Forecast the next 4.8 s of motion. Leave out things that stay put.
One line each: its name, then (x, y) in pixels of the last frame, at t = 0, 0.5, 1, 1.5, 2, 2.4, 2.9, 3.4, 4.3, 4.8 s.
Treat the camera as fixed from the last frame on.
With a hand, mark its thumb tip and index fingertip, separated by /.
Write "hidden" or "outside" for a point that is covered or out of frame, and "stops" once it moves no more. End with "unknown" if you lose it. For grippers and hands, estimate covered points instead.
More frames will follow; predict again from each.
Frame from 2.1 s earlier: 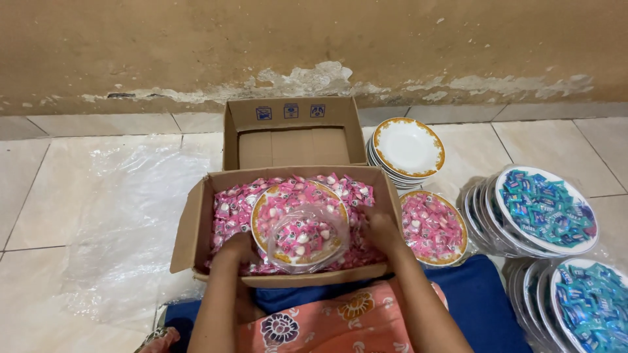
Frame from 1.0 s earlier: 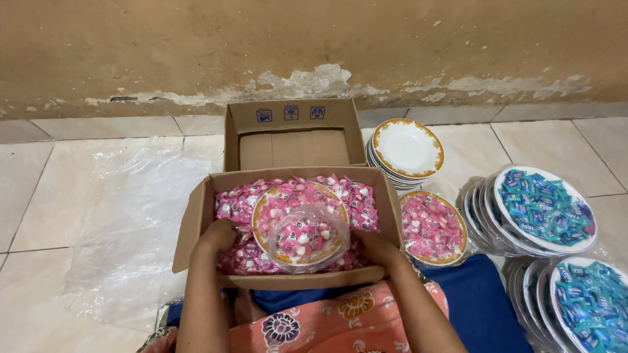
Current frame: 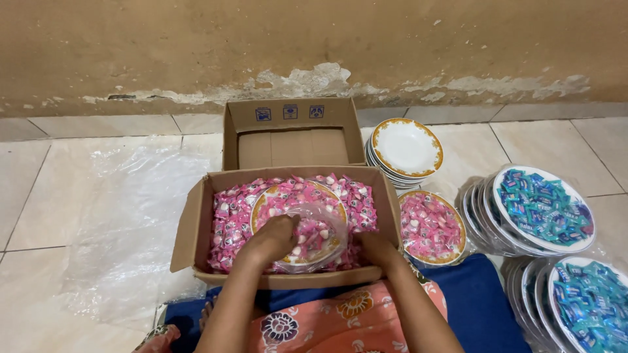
handful of pink wrapped candies: hidden (372, 220) (308, 233) hidden hidden hidden hidden hidden hidden hidden
handful of pink wrapped candies: hidden hidden hidden hidden (235, 227) (261, 215) hidden hidden hidden hidden
left hand: (296, 240)/(298, 230) (243, 234)/(240, 220) (245, 255)/(251, 238) (237, 231)/(241, 220) (245, 221)/(229, 218) (267, 216)/(269, 209) (299, 250)/(297, 240) (299, 237)/(294, 223) (304, 246)/(299, 246) (239, 249)/(236, 236)
right hand: (359, 256)/(352, 243) (363, 222)/(371, 212) (312, 248)/(305, 240) (322, 239)/(311, 225) (350, 250)/(350, 235) (358, 228)/(353, 224) (330, 239)/(329, 231) (314, 252)/(305, 234) (320, 254)/(302, 242) (358, 246)/(352, 232)

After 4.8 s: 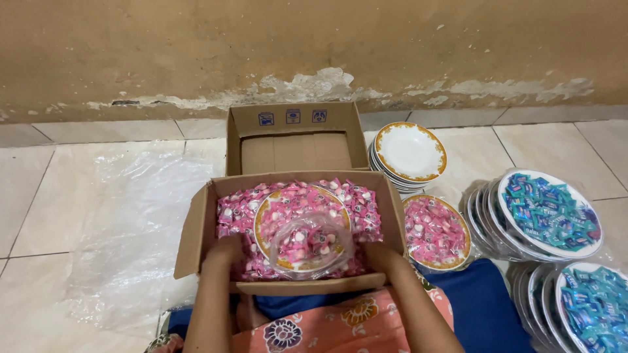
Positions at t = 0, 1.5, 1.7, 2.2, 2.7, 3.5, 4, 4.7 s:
handful of pink wrapped candies: hidden hidden (238, 240) (264, 230) (300, 237) hidden hidden hidden
handful of pink wrapped candies: hidden (371, 235) (374, 232) (370, 236) (313, 245) hidden hidden hidden
left hand: (243, 257)/(240, 243) (236, 247)/(237, 247) (230, 243)/(233, 244) (268, 236)/(280, 227) (290, 240)/(304, 223) (280, 237)/(283, 224) (274, 242)/(276, 230) (274, 239)/(276, 232)
right hand: (363, 253)/(357, 239) (369, 234)/(363, 230) (374, 230)/(364, 226) (365, 242)/(361, 223) (311, 264)/(298, 244) (308, 264)/(299, 243) (310, 259)/(303, 234) (312, 261)/(304, 237)

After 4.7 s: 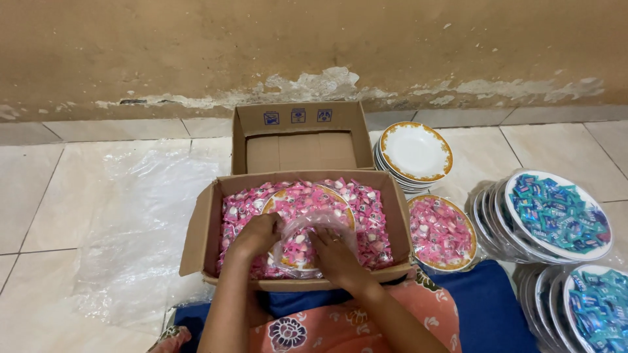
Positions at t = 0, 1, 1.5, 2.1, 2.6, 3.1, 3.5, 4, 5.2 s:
left hand: (278, 237)/(280, 230) (249, 242)/(254, 230) (252, 250)/(256, 236) (248, 248)/(250, 238) (252, 253)/(251, 237) (251, 250)/(254, 237) (257, 253)/(254, 234) (247, 250)/(246, 247) (257, 260)/(256, 253)
right hand: (315, 259)/(308, 235) (337, 235)/(334, 229) (359, 239)/(354, 227) (348, 246)/(347, 232) (354, 250)/(351, 239) (358, 246)/(351, 242) (365, 242)/(364, 229) (366, 239)/(358, 235) (345, 234)/(343, 224)

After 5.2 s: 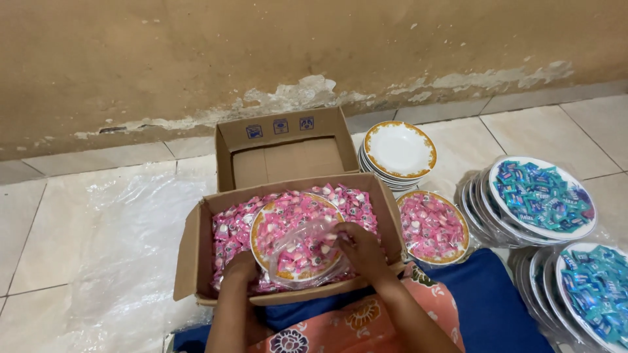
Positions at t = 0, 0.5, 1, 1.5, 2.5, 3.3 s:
left hand: (253, 274)/(252, 267) (242, 266)/(241, 261) (240, 261)/(239, 260) (231, 257)/(243, 246) (291, 246)/(293, 239) (244, 274)/(242, 267)
right hand: (337, 239)/(335, 230) (314, 259)/(307, 239) (316, 260)/(305, 242) (322, 259)/(306, 242) (316, 263)/(305, 246) (355, 258)/(356, 249)

